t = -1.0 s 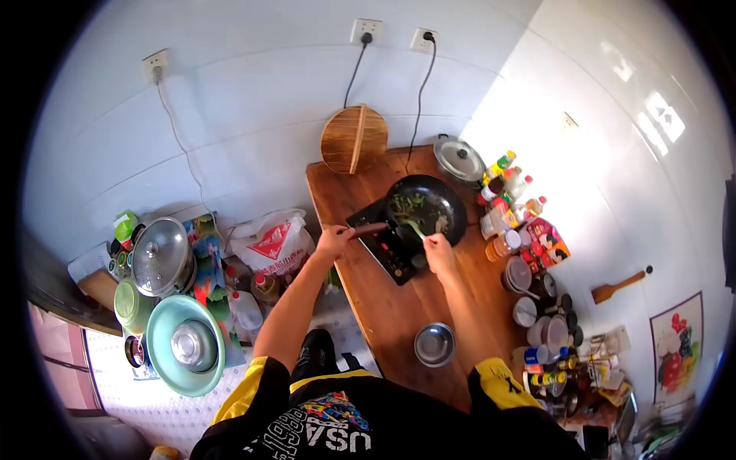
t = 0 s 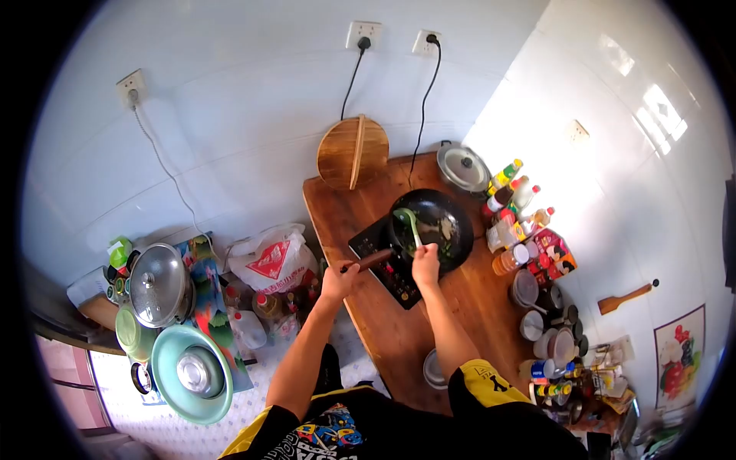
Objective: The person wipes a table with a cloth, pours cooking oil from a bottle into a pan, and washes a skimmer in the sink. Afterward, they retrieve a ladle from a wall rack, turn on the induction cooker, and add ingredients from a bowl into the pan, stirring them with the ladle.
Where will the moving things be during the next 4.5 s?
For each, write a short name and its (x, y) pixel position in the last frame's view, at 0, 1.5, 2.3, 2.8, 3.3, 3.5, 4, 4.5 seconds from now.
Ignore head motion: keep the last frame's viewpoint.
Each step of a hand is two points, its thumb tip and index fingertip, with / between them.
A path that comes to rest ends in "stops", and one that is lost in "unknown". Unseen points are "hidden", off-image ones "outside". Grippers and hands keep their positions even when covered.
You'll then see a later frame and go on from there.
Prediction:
black wok with brown handle: (430, 229) (429, 223) (426, 221) (434, 239) (440, 238) (441, 236) (444, 239) (446, 234)
light green ladle: (414, 229) (440, 249) (429, 248) (436, 248) (445, 254) (437, 238) (445, 244) (435, 241)
left hand: (357, 265)/(355, 265) (367, 276)/(360, 275) (368, 275)/(362, 273) (371, 274)/(367, 278) (375, 275)/(367, 277) (373, 278)/(367, 279) (378, 277)/(374, 282) (376, 278)/(374, 283)
right hand: (421, 245)/(426, 249) (462, 258)/(466, 262) (441, 261)/(441, 256) (453, 252)/(457, 257) (461, 256)/(466, 260) (437, 252)/(444, 251) (455, 255)/(461, 256) (451, 252)/(455, 253)

